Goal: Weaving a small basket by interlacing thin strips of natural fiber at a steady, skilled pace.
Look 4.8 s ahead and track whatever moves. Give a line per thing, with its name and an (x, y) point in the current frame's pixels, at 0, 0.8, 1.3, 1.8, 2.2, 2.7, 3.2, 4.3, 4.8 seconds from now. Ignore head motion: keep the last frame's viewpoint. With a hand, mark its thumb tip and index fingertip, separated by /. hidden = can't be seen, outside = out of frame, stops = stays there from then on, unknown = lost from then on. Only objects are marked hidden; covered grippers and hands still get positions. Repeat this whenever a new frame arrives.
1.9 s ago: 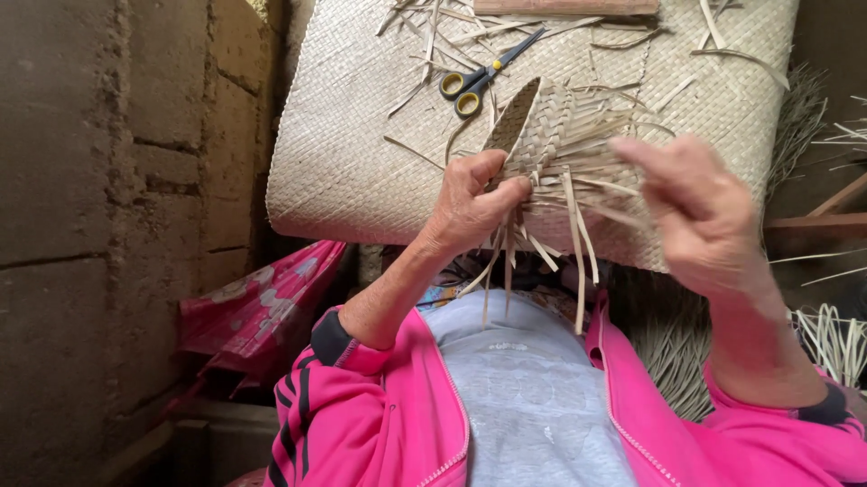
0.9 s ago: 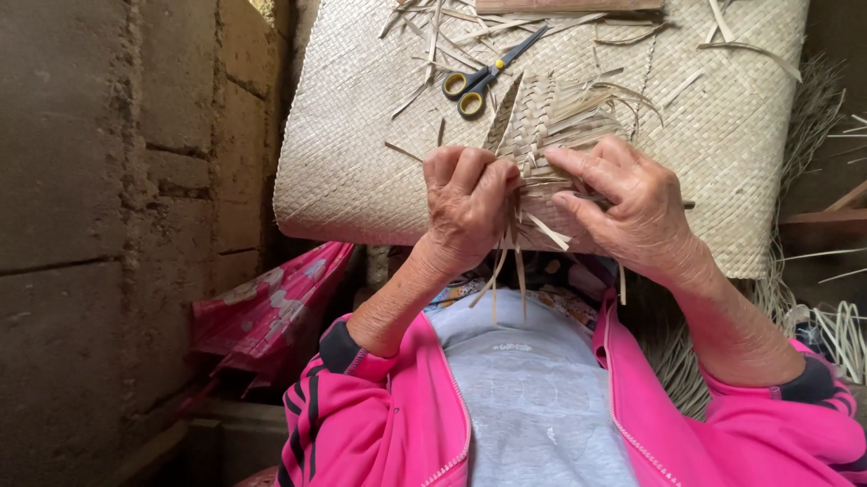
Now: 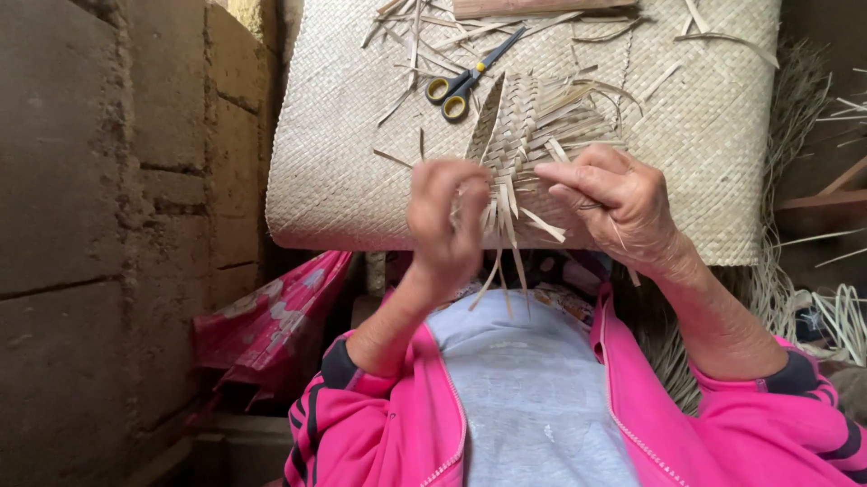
small woven fiber basket: (535, 152) (553, 152) (549, 155) (548, 157) (548, 158) (551, 159) (550, 159) (530, 153) (532, 148)
wooden-handled weaving tool: hidden hidden (748, 197) (736, 189) (742, 188) (722, 168) (698, 171) (676, 177) (677, 179)
left hand: (479, 187)/(492, 171) (515, 187)/(520, 146) (509, 190)/(516, 146) (510, 190)/(518, 147) (511, 193)/(521, 149) (502, 196)/(505, 132) (508, 214)/(511, 147) (509, 216)/(507, 209) (511, 187)/(503, 177)
right hand: (549, 189)/(538, 170) (719, 135)/(718, 155) (584, 194)/(574, 166) (584, 200)/(560, 176) (590, 209)/(562, 181) (587, 198)/(552, 184) (578, 200)/(550, 185) (560, 190)/(534, 180) (556, 190)/(533, 173)

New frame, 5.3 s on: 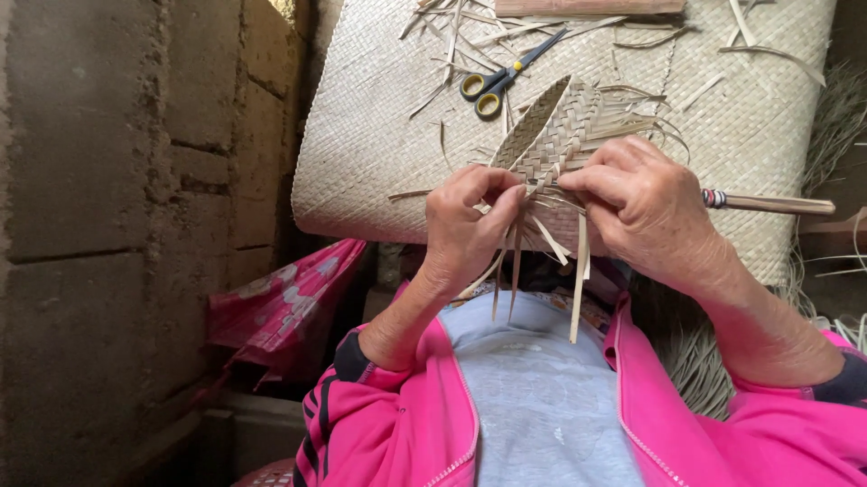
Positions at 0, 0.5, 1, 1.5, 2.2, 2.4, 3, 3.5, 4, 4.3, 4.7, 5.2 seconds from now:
wooden-handled weaving tool: (713, 199) (713, 192) (716, 186) (721, 185) (718, 186) (720, 187) (724, 188) (725, 194) (725, 207) (727, 229) (746, 232) (746, 230)
left hand: (517, 194)/(516, 189) (520, 194)/(522, 181) (531, 195)/(526, 188) (531, 195)/(530, 172) (530, 196)/(519, 165) (530, 195)/(521, 166) (537, 194)/(522, 161) (535, 186)/(514, 164) (526, 179)/(517, 199) (523, 188)/(530, 193) (540, 209)/(528, 195) (528, 175)/(529, 198)
right hand: (587, 200)/(565, 183) (581, 202)/(563, 188) (578, 208)/(564, 189) (592, 200)/(568, 185) (591, 195)/(567, 185) (590, 194)/(570, 185) (597, 197)/(573, 187) (585, 202)/(563, 188) (588, 218)/(556, 189) (589, 224)/(557, 185) (590, 222)/(571, 175) (597, 215)/(574, 174)

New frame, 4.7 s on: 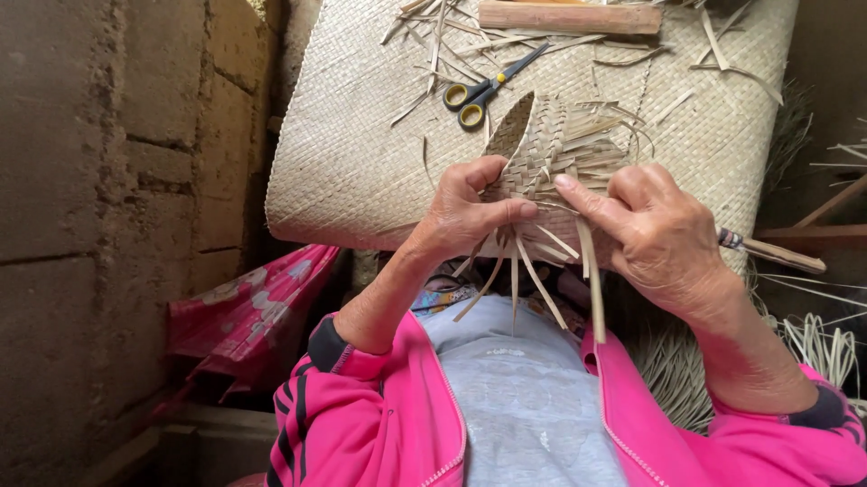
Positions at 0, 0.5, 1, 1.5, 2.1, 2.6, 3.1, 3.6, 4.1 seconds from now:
small woven fiber basket: (553, 166) (554, 167) (559, 175) (563, 176) (561, 176) (566, 175) (574, 177) (561, 172) (556, 170)
wooden-handled weaving tool: (727, 238) (727, 236) (745, 268) (748, 223) (757, 220) (741, 202) (717, 198) (700, 196) (694, 198)
left hand: (530, 214)/(518, 199) (518, 179)/(518, 202) (534, 188)/(505, 207) (532, 207)/(547, 187) (528, 204)/(541, 165) (528, 206)/(551, 169) (531, 218)/(542, 163) (535, 221)/(542, 210) (536, 209)/(523, 187)
right hand: (578, 226)/(561, 180) (585, 220)/(563, 179) (622, 232)/(593, 213) (601, 218)/(582, 193) (599, 224)/(581, 191) (576, 217)/(569, 199) (600, 209)/(577, 197) (574, 198)/(566, 193) (570, 204)/(561, 196)

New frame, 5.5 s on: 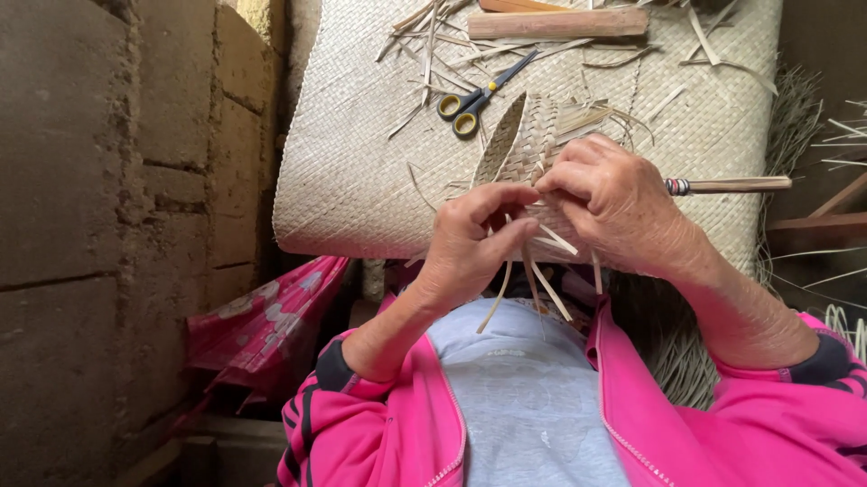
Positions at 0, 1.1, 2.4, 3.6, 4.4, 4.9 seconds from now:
wooden-handled weaving tool: (677, 187) (678, 186) (669, 186) (673, 182) (685, 192) (716, 199)
left hand: (532, 231)/(536, 199) (530, 201)/(521, 192) (528, 184)/(516, 177) (510, 205)/(505, 199) (494, 174)/(484, 168) (495, 170)/(505, 186)
right hand: (558, 202)/(548, 193) (554, 197)/(547, 194) (544, 193)/(540, 194) (553, 190)/(545, 196) (550, 213)/(536, 198) (580, 203)/(544, 175)

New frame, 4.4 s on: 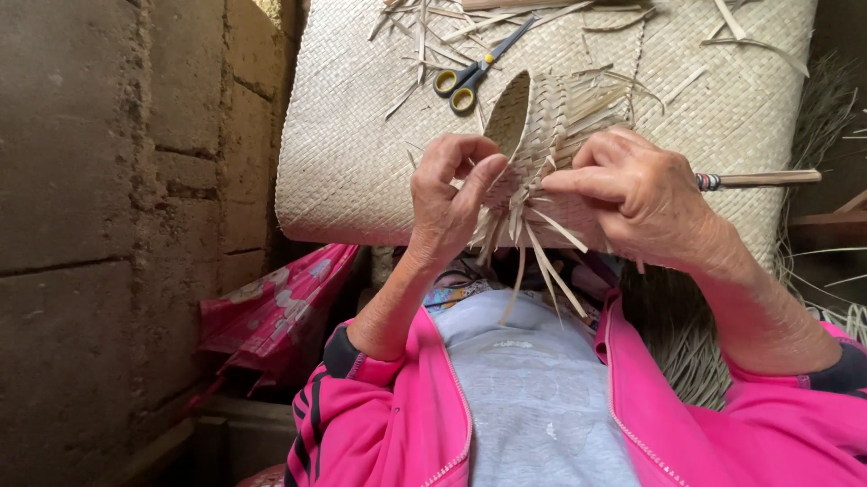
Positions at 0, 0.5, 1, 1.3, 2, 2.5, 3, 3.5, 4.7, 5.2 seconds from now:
small woven fiber basket: (550, 152) (543, 146) (535, 149) (536, 149) (489, 131) (522, 124) (569, 156) (521, 101) (523, 94) (516, 89)
wooden-handled weaving tool: (706, 181) (739, 189) (744, 184) (745, 215) (650, 141) (615, 114) hidden hidden (611, 110) (608, 116)
large woven straw mat: (535, 122) (535, 122) (535, 122) (535, 122) (536, 149) (544, 124) (541, 114) (541, 125) (545, 95) (531, 96)
left hand: (504, 162)/(494, 156) (506, 158)/(515, 175) (515, 198)/(521, 176) (506, 176)/(498, 188) (432, 130)/(430, 135) (483, 153)/(488, 147) (529, 183)/(530, 173) (470, 140)/(481, 134) (476, 133)/(486, 122) (472, 126)/(479, 120)
right hand: (562, 203)/(548, 188) (593, 192)/(557, 163) (616, 181)/(567, 151) (636, 157)/(594, 131) (606, 128)/(628, 139) (609, 117)/(624, 132) (635, 110)/(628, 112) (632, 104)/(644, 117) (586, 131)/(607, 138) (583, 134)/(600, 141)

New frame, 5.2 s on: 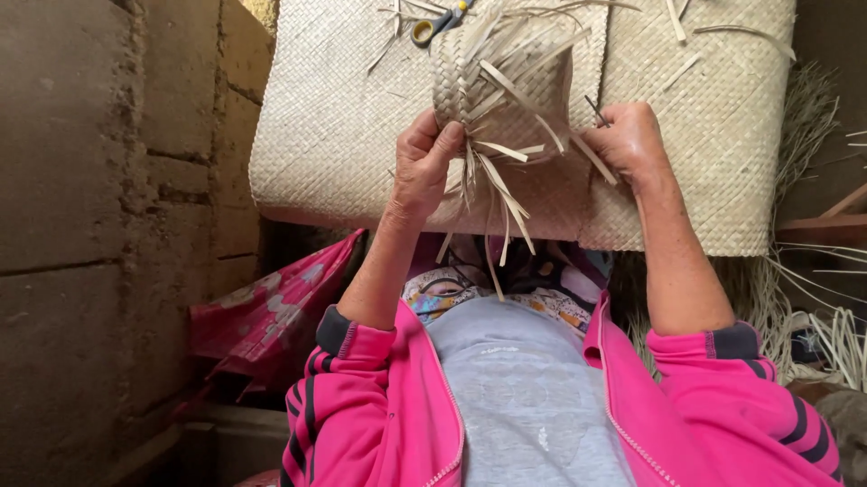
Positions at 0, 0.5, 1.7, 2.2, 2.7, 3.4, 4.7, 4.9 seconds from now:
small woven fiber basket: (501, 87) (511, 115) (489, 110) (503, 72) (529, 120) (520, 85) (536, 85) (555, 105)
wooden-handled weaving tool: (597, 115) (605, 119) (596, 108) (589, 108) (640, 159) (720, 239) (636, 221) (655, 235)
large woven straw mat: (518, 95) (508, 131) (506, 120) (510, 98) (516, 90) (511, 96) stops
left hand: (458, 125)/(465, 119) (448, 107)/(458, 106) (430, 105)/(438, 91) (438, 109)/(443, 91) (507, 249)/(522, 162) (500, 139)/(475, 112) (565, 141)/(563, 134) (569, 140)/(558, 144)
right hand: (573, 134)/(590, 140) (578, 140)/(595, 143) (572, 141)/(587, 135) (571, 134)/(581, 134) (568, 124)/(582, 130) (602, 238)/(614, 174) (555, 224)/(557, 232) (564, 226)/(561, 233)

